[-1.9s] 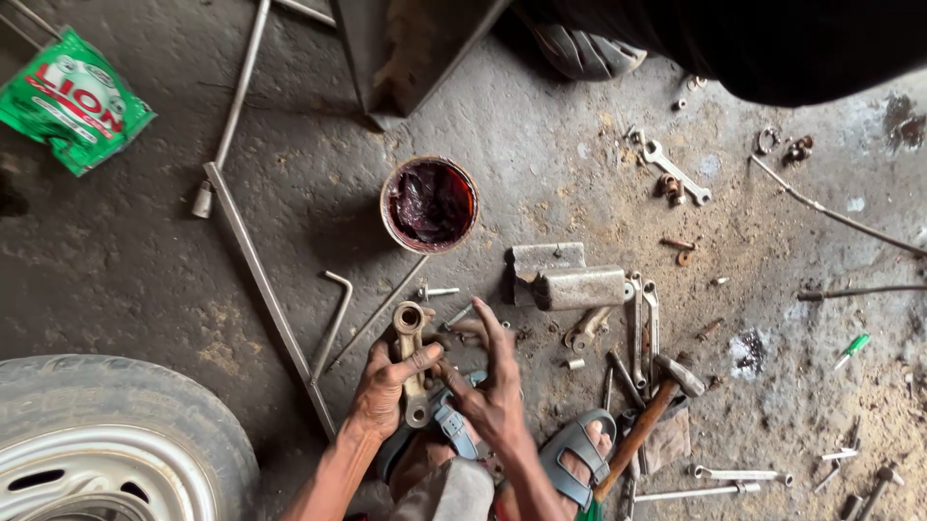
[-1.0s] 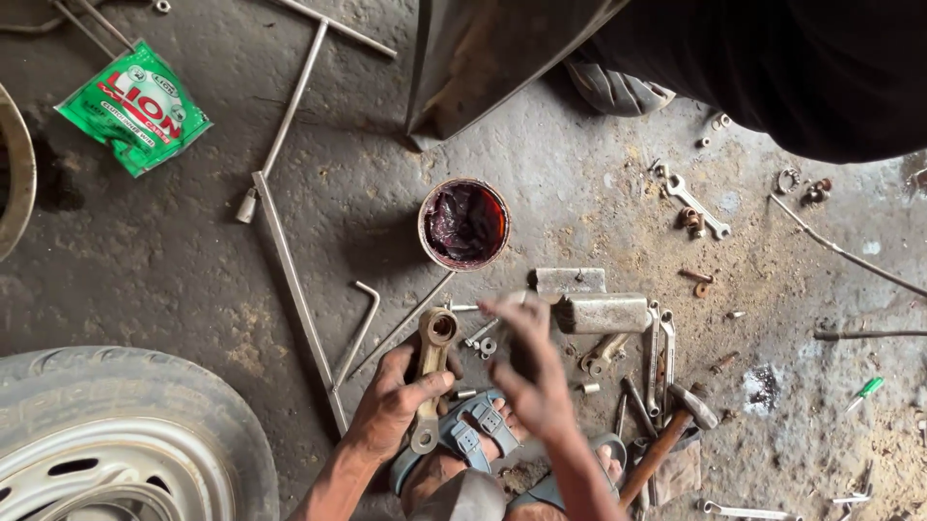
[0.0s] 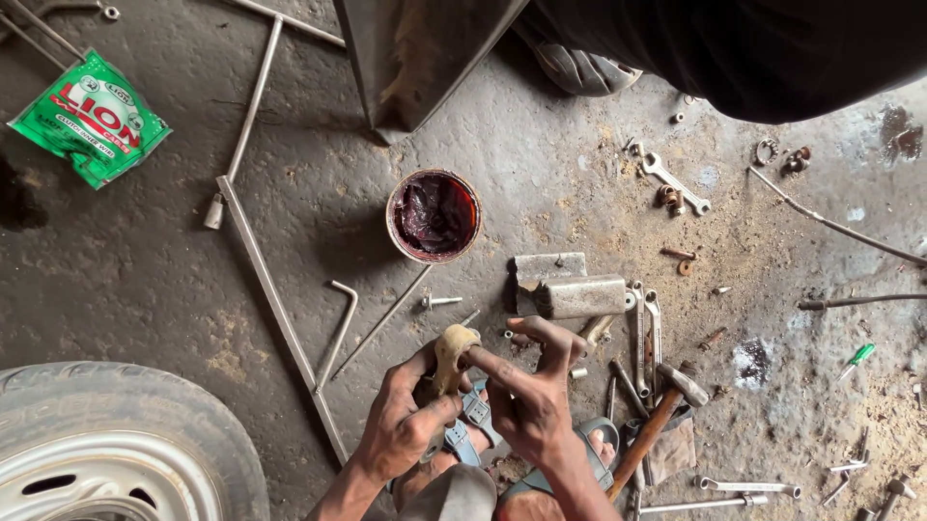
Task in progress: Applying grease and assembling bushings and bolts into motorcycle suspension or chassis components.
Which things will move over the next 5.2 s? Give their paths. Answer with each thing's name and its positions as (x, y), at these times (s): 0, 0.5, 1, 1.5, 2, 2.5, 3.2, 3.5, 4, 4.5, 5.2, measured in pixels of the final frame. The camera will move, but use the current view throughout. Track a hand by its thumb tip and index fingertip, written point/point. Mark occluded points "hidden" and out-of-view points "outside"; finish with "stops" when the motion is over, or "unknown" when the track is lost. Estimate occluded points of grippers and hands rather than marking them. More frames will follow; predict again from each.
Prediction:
metal suspension link arm: (446, 379) (451, 378) (456, 378) (449, 384) (451, 385) (455, 386) (458, 379) (454, 383) (444, 395) (447, 412) (456, 396)
left hand: (454, 398)/(464, 372) (458, 392)/(464, 355) (467, 398)/(476, 361) (456, 398)/(470, 371) (454, 395)/(478, 360) (465, 395)/(481, 372) (465, 388)/(474, 359) (463, 393)/(477, 366) (455, 402)/(475, 357) (462, 414)/(479, 392) (464, 402)/(484, 373)
right hand: (500, 380)/(472, 351) (468, 430)/(472, 357) (458, 444)/(484, 347) (482, 416)/(499, 361) (462, 417)/(472, 359) (476, 404)/(490, 350) (475, 414)/(475, 354) (491, 408)/(509, 347) (478, 403)/(491, 349) (527, 387)/(490, 378) (501, 401)/(499, 369)

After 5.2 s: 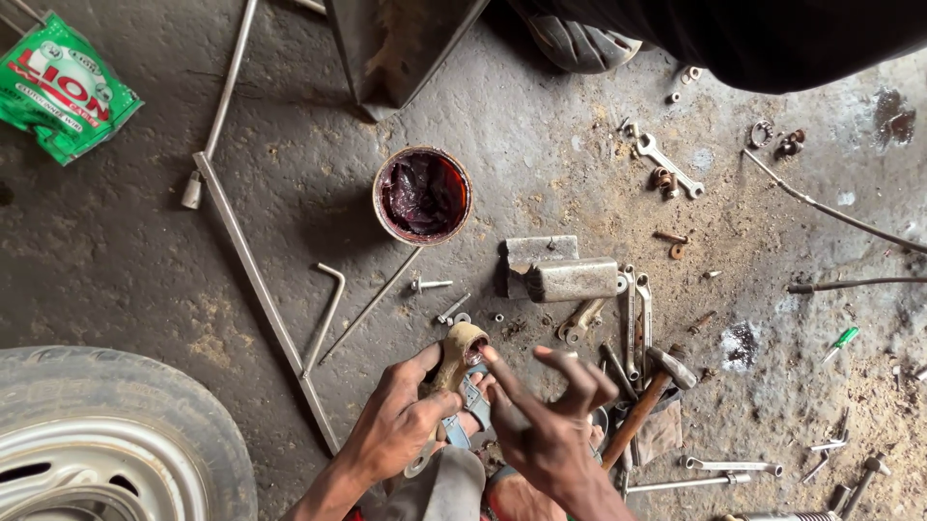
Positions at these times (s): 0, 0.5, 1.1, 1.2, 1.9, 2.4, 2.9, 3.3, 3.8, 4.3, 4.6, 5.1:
metal suspension link arm: (445, 388) (448, 384) (451, 380) (448, 378) (444, 408) (440, 413) (440, 417) (437, 419) (440, 417) (453, 414) (453, 407) (456, 398)
left hand: (453, 394)/(473, 364) (455, 395)/(466, 373) (457, 393)/(472, 360) (453, 385)/(463, 351) (442, 397)/(470, 373) (444, 382)/(467, 379) (446, 393)/(459, 394) (432, 392)/(450, 380) (434, 391)/(451, 380) (451, 391)/(480, 396) (462, 393)/(480, 379) (462, 385)/(483, 377)
right hand: (491, 392)/(490, 360) (500, 409)/(491, 391) (457, 450)/(477, 364) (452, 470)/(473, 362) (510, 409)/(491, 358) (523, 380)/(489, 357) (511, 386)/(489, 351) (538, 382)/(491, 372) (543, 376)/(482, 374) (515, 419)/(506, 378) (517, 416)/(493, 386) (512, 438)/(499, 395)

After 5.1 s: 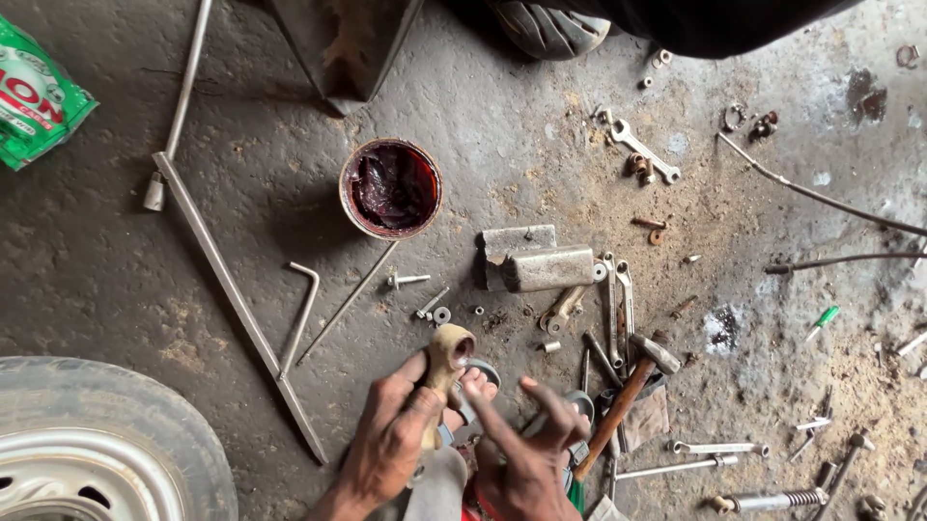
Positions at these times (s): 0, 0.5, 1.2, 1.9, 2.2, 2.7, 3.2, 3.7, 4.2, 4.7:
metal suspension link arm: (436, 395) (445, 392) (477, 376) (519, 334) (521, 332) (524, 331) (517, 325) (508, 331) (518, 336) (517, 370)
wooden-handled hammer: (626, 394) (626, 394) (626, 394) (626, 394) (626, 394) (626, 394) (615, 412) (617, 411) (627, 416) (627, 416)
copper-coloured bushing: hidden hidden hidden (545, 295) (543, 289) (544, 289) (540, 287) (522, 300) (533, 333) (545, 367)
left hand: (440, 381)/(465, 373) (447, 389)/(477, 368) (485, 365)/(504, 350) (537, 308)/(543, 313) (537, 305)/(543, 313) (539, 302)/(539, 317) (536, 302)/(528, 328) (525, 311)/(518, 305) (532, 346)/(526, 313) (510, 389)/(541, 364)
right hand: (498, 432)/(481, 389) (492, 432)/(551, 377) (490, 382)/(575, 347) (554, 293)/(629, 260) (553, 288)/(626, 257) (611, 319)/(679, 327) (614, 393)/(677, 383) (604, 409)/(664, 398) (633, 382)/(643, 367) (565, 337)/(540, 311)

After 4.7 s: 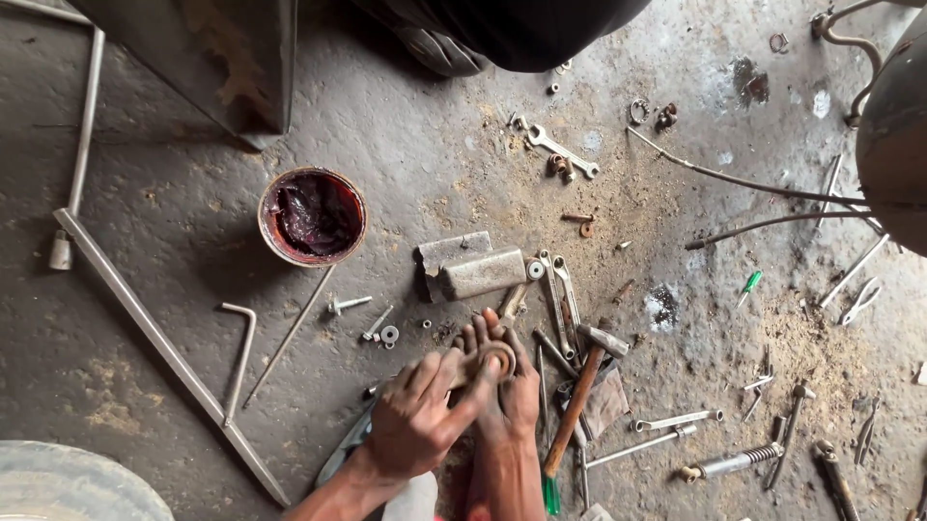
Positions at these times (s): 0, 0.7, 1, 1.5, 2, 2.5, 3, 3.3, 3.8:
metal suspension link arm: (471, 369) (460, 331) (464, 330) (470, 321) (465, 322) (461, 312) (393, 362) (328, 392) (324, 400)
wooden-handled hammer: (579, 391) (581, 393) (601, 380) (559, 368) (520, 345) (522, 330) (600, 374) (579, 374) (579, 374)
copper-coloured bushing: (495, 360) (471, 294) (473, 293) (482, 286) (483, 290) (444, 305) (399, 323) (329, 345) (324, 359)
left hand: (462, 386)/(487, 356) (478, 311)/(475, 316) (476, 309)/(477, 319) (485, 311)/(483, 318) (485, 313)/(479, 328) (481, 309)/(474, 321) (398, 330)/(412, 320) (327, 347)/(345, 344) (328, 358)/(329, 358)
right hand: (513, 330)/(486, 311) (566, 387)/(613, 391) (590, 395)/(630, 375) (549, 388)/(552, 360) (521, 371)/(547, 327) (515, 364)/(540, 320) (584, 380)/(624, 362) (488, 383)/(518, 352) (369, 411)/(403, 347)

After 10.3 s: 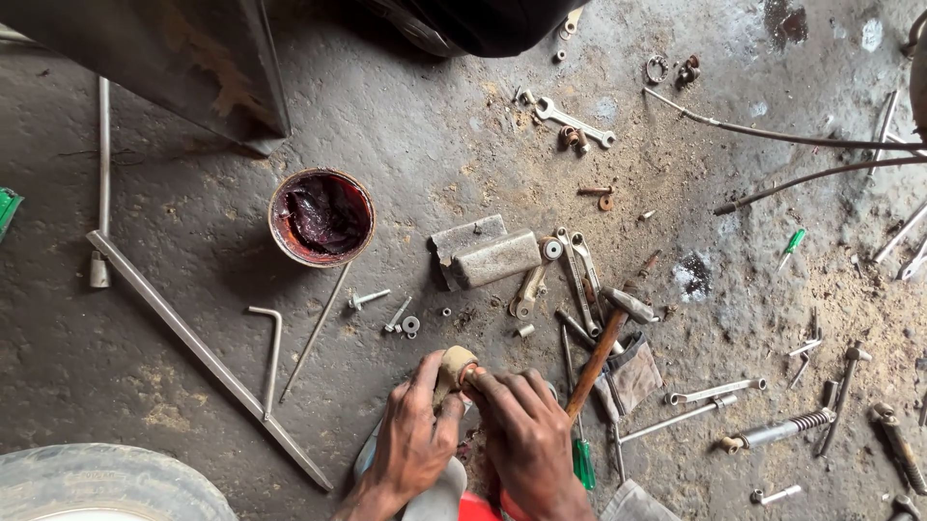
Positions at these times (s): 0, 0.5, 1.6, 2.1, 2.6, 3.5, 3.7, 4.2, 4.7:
metal suspension link arm: (450, 397) (444, 394) (450, 402) (424, 404) (397, 410) (354, 425) (356, 426) (387, 410) (394, 411)
copper-coloured bushing: (469, 375) (462, 365) (469, 360) (439, 366) (416, 372) (360, 385) (364, 387) hidden hidden
small steel sleeve: (472, 378) (465, 370) (469, 362) (439, 366) (418, 374) (360, 385) (364, 387) hidden hidden
round steel washer: (410, 324) (410, 324) (410, 324) (410, 324) (410, 324) (410, 324) (391, 336) (388, 360) (403, 360)
left hand: (456, 391)/(448, 354) (456, 382)/(461, 365) (467, 386)/(470, 364) (437, 388)/(439, 358) (413, 396)/(411, 364) (372, 401)/(370, 383) (376, 401)/(373, 381) (410, 397)/(405, 366) (408, 385)/(415, 364)
right hand: (484, 405)/(482, 368) (468, 379)/(477, 337) (481, 372)/(468, 341) (457, 372)/(448, 348) (419, 376)/(419, 351) (403, 357)/(409, 327) (405, 359)/(403, 328) (411, 375)/(416, 362) (420, 376)/(426, 362)

